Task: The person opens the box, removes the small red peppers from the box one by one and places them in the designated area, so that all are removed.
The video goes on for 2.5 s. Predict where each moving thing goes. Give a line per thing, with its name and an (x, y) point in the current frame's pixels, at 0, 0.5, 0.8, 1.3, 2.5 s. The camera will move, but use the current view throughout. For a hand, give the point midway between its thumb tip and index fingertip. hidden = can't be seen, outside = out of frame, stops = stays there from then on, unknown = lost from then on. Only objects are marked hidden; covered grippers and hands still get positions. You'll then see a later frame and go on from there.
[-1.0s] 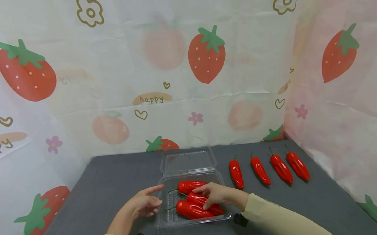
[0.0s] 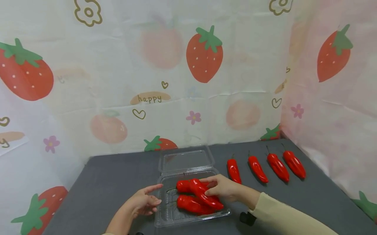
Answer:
red pepper: (205, 195) (221, 190) (228, 190) (234, 189) (265, 187)
right hand: (199, 182) (214, 176) (220, 176) (224, 175) (254, 172)

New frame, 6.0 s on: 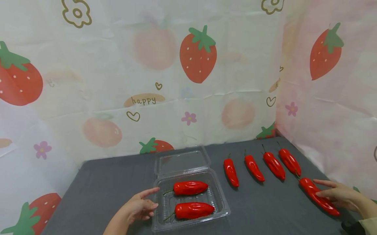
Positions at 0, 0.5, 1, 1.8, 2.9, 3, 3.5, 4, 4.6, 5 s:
right hand: (302, 183) (304, 178) (293, 166) (269, 161) (233, 165) (231, 166) (221, 169) (209, 176) (195, 189) (190, 198)

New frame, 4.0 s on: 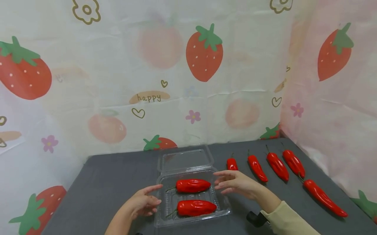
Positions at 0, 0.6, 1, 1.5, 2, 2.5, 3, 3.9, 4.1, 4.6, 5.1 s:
red pepper: (196, 208) (196, 208) (196, 208) (196, 209) (194, 208) (198, 198) (209, 188) (227, 182) (229, 182) (234, 182) (242, 183)
right hand: (212, 175) (198, 187) (193, 196) (191, 202) (190, 198) (194, 186) (205, 177) (221, 170) (223, 170) (229, 170) (237, 170)

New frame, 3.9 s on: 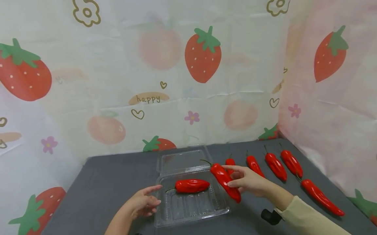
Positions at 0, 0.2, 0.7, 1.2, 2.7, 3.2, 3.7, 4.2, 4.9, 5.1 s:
red pepper: (226, 182) (228, 182) (233, 182) (241, 183) (267, 186) (273, 188) (281, 193) (286, 199) (292, 203) (294, 205)
right hand: (220, 170) (222, 170) (227, 170) (235, 170) (258, 172) (262, 173) (269, 177) (274, 183) (280, 188) (281, 189)

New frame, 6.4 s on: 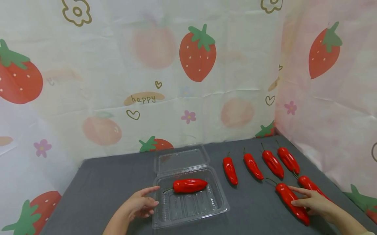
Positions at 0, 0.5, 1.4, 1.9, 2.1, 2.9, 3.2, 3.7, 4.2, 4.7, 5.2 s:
right hand: (280, 188) (281, 188) (279, 178) (264, 171) (255, 169) (238, 166) (232, 165) (223, 166) (217, 164) (206, 166) (194, 171)

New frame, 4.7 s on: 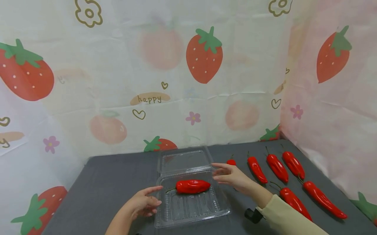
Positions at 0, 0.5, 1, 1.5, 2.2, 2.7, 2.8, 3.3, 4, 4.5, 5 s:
red pepper: (193, 187) (193, 187) (192, 188) (190, 191) (197, 182) (209, 183) (211, 183) (223, 182) (238, 189) (248, 196) (257, 204)
right hand: (209, 167) (197, 172) (193, 177) (191, 182) (194, 175) (206, 177) (209, 176) (220, 175) (233, 180) (243, 186) (250, 193)

